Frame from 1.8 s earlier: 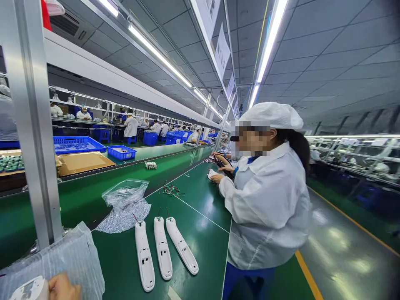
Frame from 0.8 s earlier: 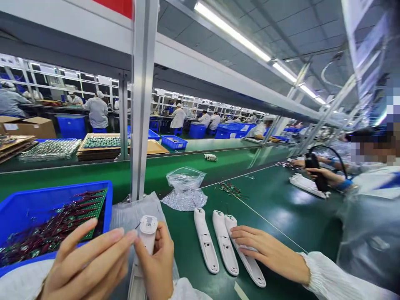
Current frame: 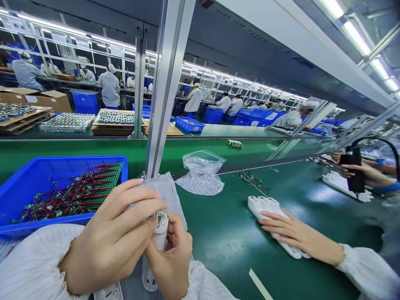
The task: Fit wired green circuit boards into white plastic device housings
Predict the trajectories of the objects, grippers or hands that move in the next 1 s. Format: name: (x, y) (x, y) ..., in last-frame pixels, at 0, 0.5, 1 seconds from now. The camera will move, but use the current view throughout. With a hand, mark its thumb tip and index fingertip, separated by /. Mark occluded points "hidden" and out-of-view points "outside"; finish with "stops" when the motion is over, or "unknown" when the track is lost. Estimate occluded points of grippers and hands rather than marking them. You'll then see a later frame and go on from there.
white plastic housing: (155, 250) (154, 251) (155, 239)
wired green circuit board: (159, 220) (156, 220) (151, 224)
left hand: (151, 218)/(161, 226) (147, 212)/(154, 228) (148, 223)/(149, 216)

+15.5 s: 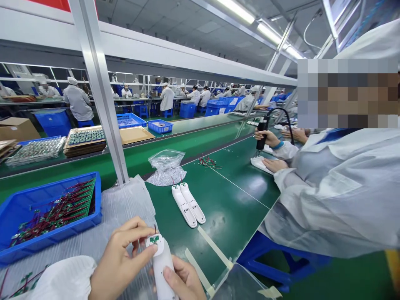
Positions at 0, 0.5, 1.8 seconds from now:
white plastic housing: (162, 271) (177, 248) (174, 207)
wired green circuit board: (154, 241) (168, 217) (165, 189)
left hand: (157, 246)/(162, 240) (174, 225)/(171, 216) (70, 221)/(75, 224)

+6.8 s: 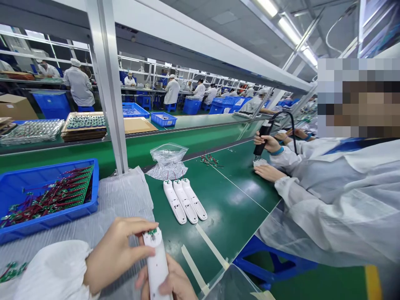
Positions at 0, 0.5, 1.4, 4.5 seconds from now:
white plastic housing: (157, 265) (165, 203) (160, 203) (160, 203)
wired green circuit board: (152, 233) (157, 184) (151, 185) (151, 185)
left hand: (152, 244)/(160, 227) (162, 183)/(159, 182) outside (70, 277)/(72, 285)
right hand: (160, 287)/(143, 254) (178, 241)/(177, 235) outside unknown

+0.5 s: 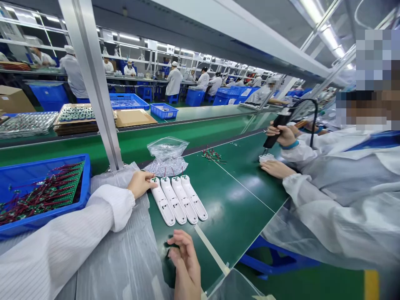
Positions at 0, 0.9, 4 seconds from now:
left hand: (159, 180)/(156, 179) outside outside
right hand: (174, 246)/(174, 239) outside unknown

